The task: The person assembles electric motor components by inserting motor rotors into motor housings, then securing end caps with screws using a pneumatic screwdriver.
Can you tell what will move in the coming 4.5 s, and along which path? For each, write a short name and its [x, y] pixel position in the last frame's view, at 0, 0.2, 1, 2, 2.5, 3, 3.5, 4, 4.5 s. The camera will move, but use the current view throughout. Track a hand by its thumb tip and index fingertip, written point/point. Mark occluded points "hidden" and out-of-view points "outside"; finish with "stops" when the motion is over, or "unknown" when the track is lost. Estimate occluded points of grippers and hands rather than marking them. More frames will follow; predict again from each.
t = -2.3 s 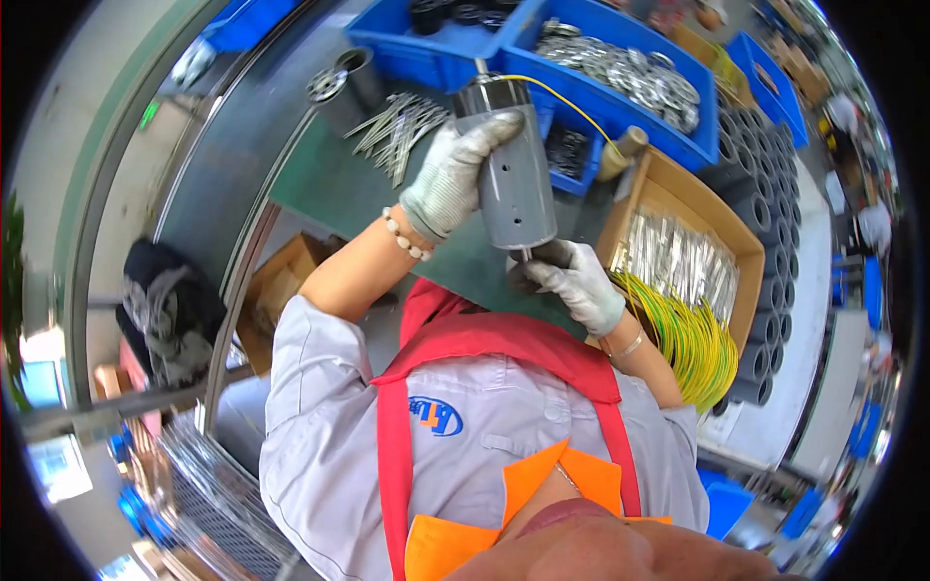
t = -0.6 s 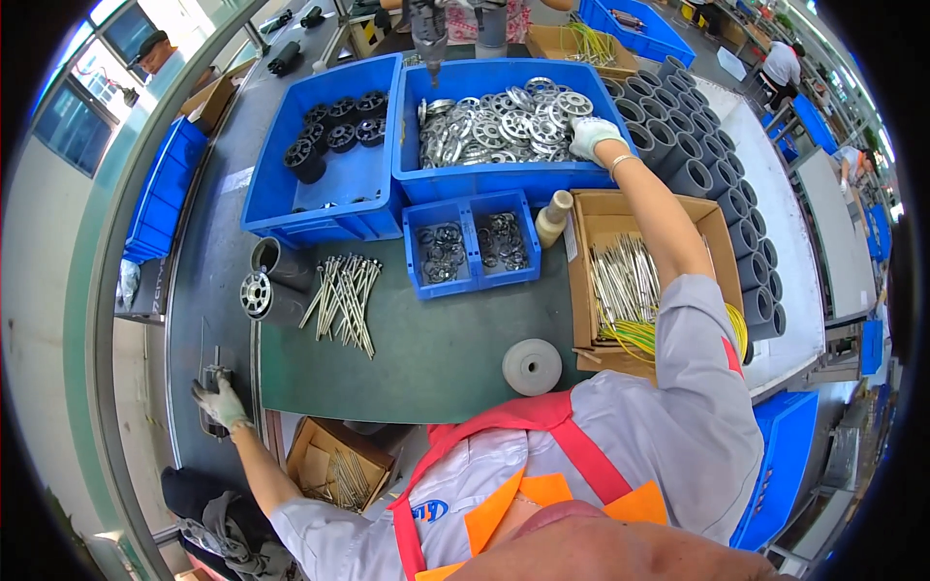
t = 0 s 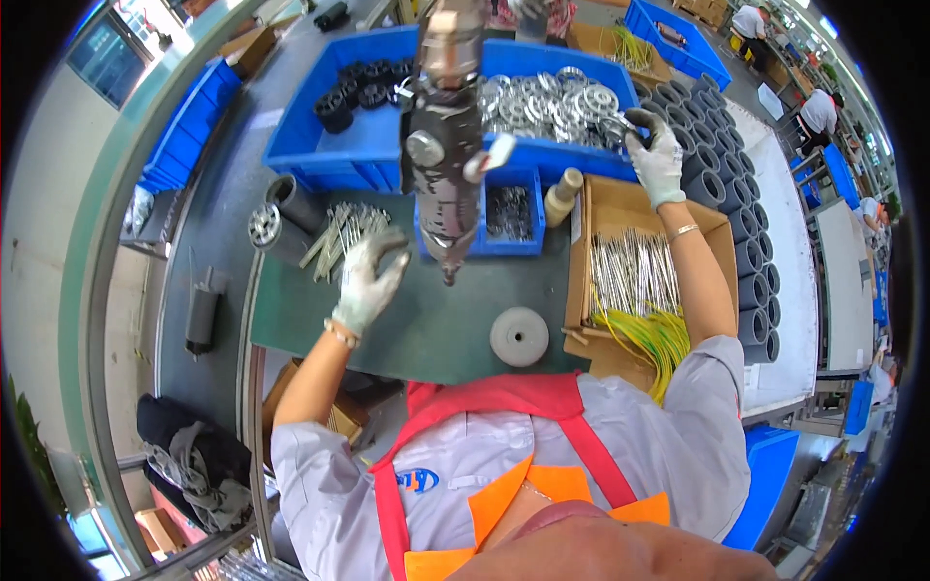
silver metal end cap: [622, 131] [633, 146] [529, 327] hidden hidden hidden [529, 315] stops
copper-wound motor rotor: hidden hidden hidden hidden [700, 522] [710, 531] [754, 497] [707, 386] [601, 362]
left hand: [404, 259]/[401, 243] [433, 233]/[429, 220] [457, 205]/[449, 200] [513, 361]/[525, 306] [515, 333]/[520, 282] [531, 330]/[542, 289] [529, 337]/[535, 292] [531, 347]/[536, 299] [505, 363]/[488, 319]
right hand: [630, 133]/[631, 114] [634, 142]/[631, 124] [615, 316]/[616, 292] [737, 391]/[745, 376] [721, 504]/[719, 506] [722, 508]/[734, 510] [769, 486]/[765, 482] [719, 384]/[718, 353] [570, 372]/[592, 336]

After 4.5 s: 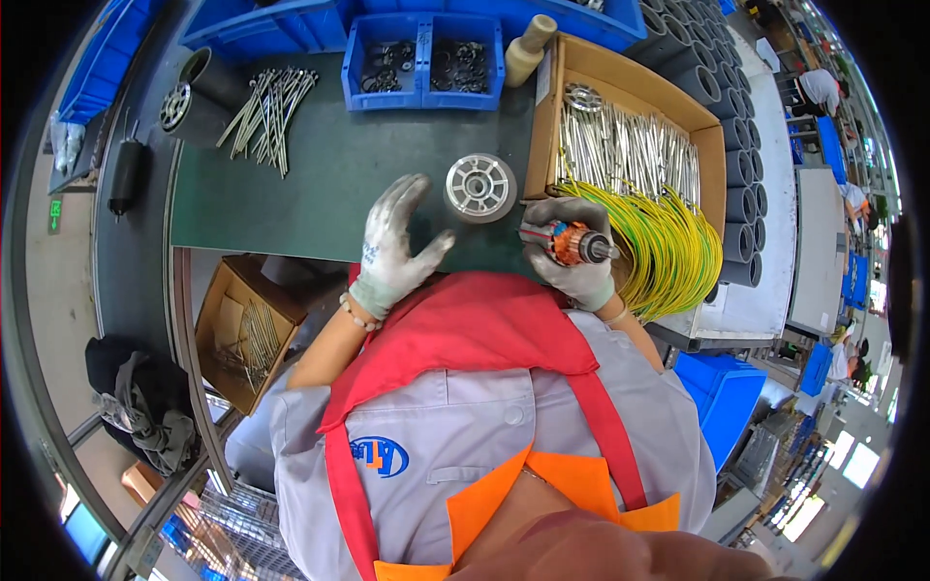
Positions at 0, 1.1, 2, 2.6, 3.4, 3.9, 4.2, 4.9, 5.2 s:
copper-wound motor rotor: [570, 243] [499, 143] [506, 166] [486, 155] [489, 166] [491, 175] stops
beige plastic guide sleeve: [527, 51] [527, 51] [527, 51] [527, 51] [580, 41] [556, 116] stops
gray cylindrical motor housing: hidden hidden hidden hidden hidden [770, 241] [741, 267] [642, 296] [607, 217]
left hand: [448, 239]/[426, 182] [494, 222]/[482, 161] [500, 225]/[475, 148] [493, 211]/[457, 148] [478, 198]/[481, 180] [405, 213]/[392, 192] [488, 239]/[495, 240] [619, 339]/[663, 267] [607, 273]/[601, 175]
right hand: [530, 252]/[559, 206] [481, 174]/[483, 148] [466, 169]/[470, 141] [528, 123]/[526, 79] [539, 118]/[571, 14] [751, 239]/[763, 232] [727, 273]/[736, 273] [661, 339]/[673, 297] [591, 244]/[616, 225]

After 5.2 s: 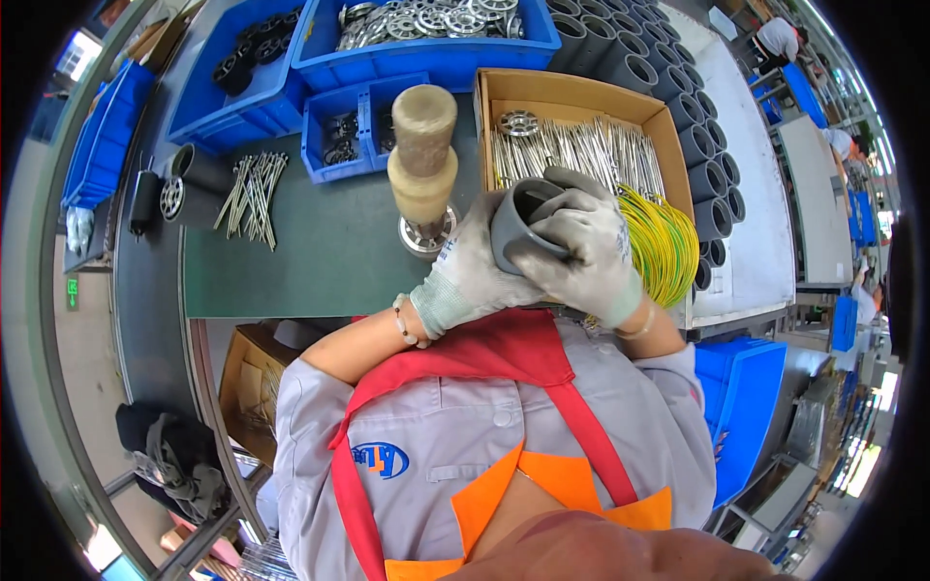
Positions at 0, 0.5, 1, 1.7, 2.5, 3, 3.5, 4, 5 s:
copper-wound motor rotor: [427, 225] [427, 225] hidden hidden [439, 214] [436, 209] [432, 206] [418, 197] [418, 197]
beige plastic guide sleeve: [423, 157] [423, 157] [420, 156] [416, 154] [454, 93] stops
gray cylindrical motor housing: [529, 229] [530, 287] [329, 11] [403, 209] [433, 211] [421, 209] [422, 209] [431, 217] [415, 210]
left hand: [548, 282]/[522, 192] [536, 334]/[564, 252] [455, 178]/outside [471, 255]/[443, 167] [457, 266]/[411, 188] [452, 257]/[412, 200] [451, 250]/[416, 206] [454, 260]/[413, 207] [236, 133]/[225, 116]
right hand: [518, 257]/[538, 234] [616, 279]/[561, 258] [433, 229]/[420, 147] [410, 223]/[347, 171] [460, 98]/[459, 46] [438, 267]/[428, 166] [447, 273]/[431, 168] [406, 151]/[407, 140] [400, 131]/[396, 122]

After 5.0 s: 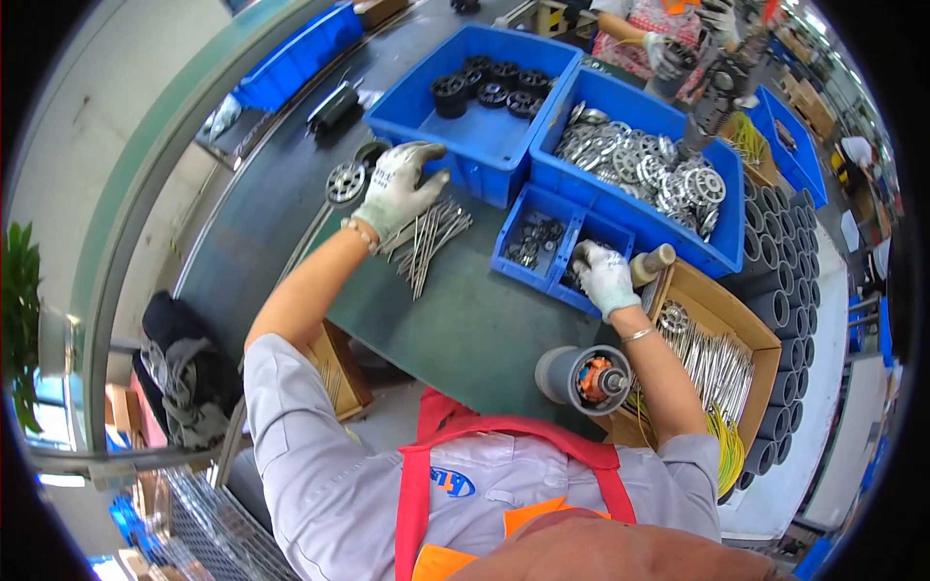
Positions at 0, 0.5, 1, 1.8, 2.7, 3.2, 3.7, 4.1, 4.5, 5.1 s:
black spoked end cap: [449, 96] [442, 105] [449, 133] [601, 343] [664, 375] [679, 381] [614, 387] [608, 393] [610, 392] [664, 371]
left hand: [444, 178]/[440, 152] [449, 102]/[446, 70] [447, 140]/[451, 108] [578, 364]/[599, 268] [586, 406]/[602, 356] [583, 431]/[604, 318] [580, 417]/[599, 352] [586, 374]/[599, 353] [589, 388]/[602, 350] [595, 407]/[605, 354]
right hand: [577, 264]/[577, 253] [569, 267]/[572, 259] [567, 263]/[570, 253] [618, 421]/[620, 394] [618, 409]/[671, 340] [630, 431]/[686, 343] [575, 426]/[615, 353] [574, 422]/[620, 352] [574, 420]/[620, 354] [631, 406]/[688, 340]

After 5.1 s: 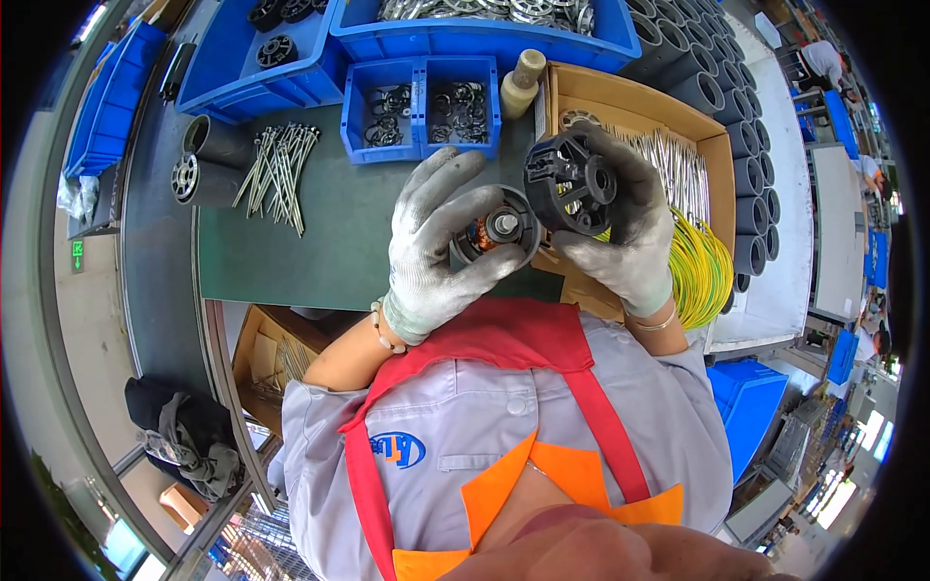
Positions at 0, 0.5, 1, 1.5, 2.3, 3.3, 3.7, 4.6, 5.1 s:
gray cylindrical motor housing: [491, 235] [491, 235] [479, 236] [471, 236] [494, 237] [494, 237] [494, 237] [494, 239] hidden
black spoked end cap: [571, 184] [508, 227] [496, 238] [500, 234] stops
long steel bolt: hidden hidden hidden [274, 171] [276, 171] [476, 125] [489, 177] [506, 190] [521, 200]
long bolt with yellow-green wire: hidden hidden hidden hidden [633, 176] [636, 220] [562, 259] [506, 266] [523, 282]
left hand: [514, 260]/[491, 193] [458, 304]/[427, 147] [483, 253]/[485, 205] [317, 176]/[298, 169] [277, 169]/[281, 162] [476, 156]/[489, 127] [509, 296]/[492, 155] [509, 291]/[497, 172] [502, 296]/[497, 175]
right hand: [555, 244]/[597, 138] [507, 286]/[511, 180] [487, 288]/[500, 192] [495, 293]/[510, 193] [638, 163]/[637, 156] [682, 236]/[667, 208] [651, 285]/[621, 254] [563, 289]/[536, 252] [547, 306]/[523, 268]

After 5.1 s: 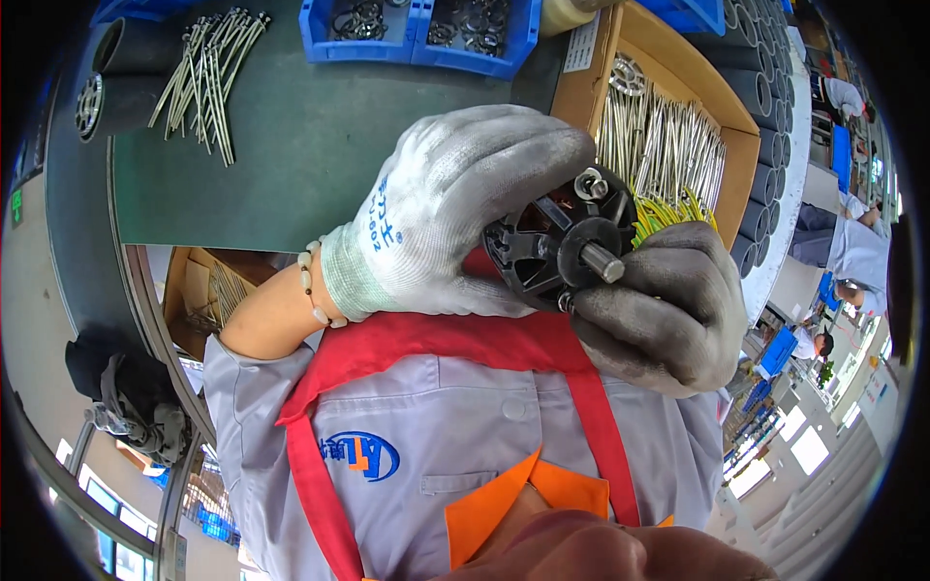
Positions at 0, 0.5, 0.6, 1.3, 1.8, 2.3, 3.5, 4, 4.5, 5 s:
copper-wound motor rotor: [597, 260] [599, 262] [595, 261] [585, 234] [580, 212] [585, 208] hidden hidden hidden hidden
gray cylindrical motor housing: hidden hidden hidden [520, 200] [518, 176] [519, 172] [489, 72] [486, 57] [485, 58] [525, 149]
black spoked end cap: [564, 237] [566, 240] [563, 237] [561, 219] [555, 197] [556, 195] outside outside outside [584, 96]
long steel bolt: [591, 184] [591, 179] [581, 176] [569, 160] [561, 136] [562, 132] hidden hidden hidden hidden
long bolt with yellow-green wire: [568, 302] [556, 301] [556, 295] [551, 261] [545, 238] [547, 231] outside outside outside hidden
left hand: [523, 297]/[579, 145] [520, 315]/[573, 142] [520, 316]/[567, 145] [574, 274]/[562, 137] [577, 259]/[553, 106] [575, 256]/[541, 100] outside outside outside [604, 153]/[567, 32]
right hand: [585, 330]/[585, 299] [561, 329]/[571, 298] [550, 332]/[568, 295] unknown

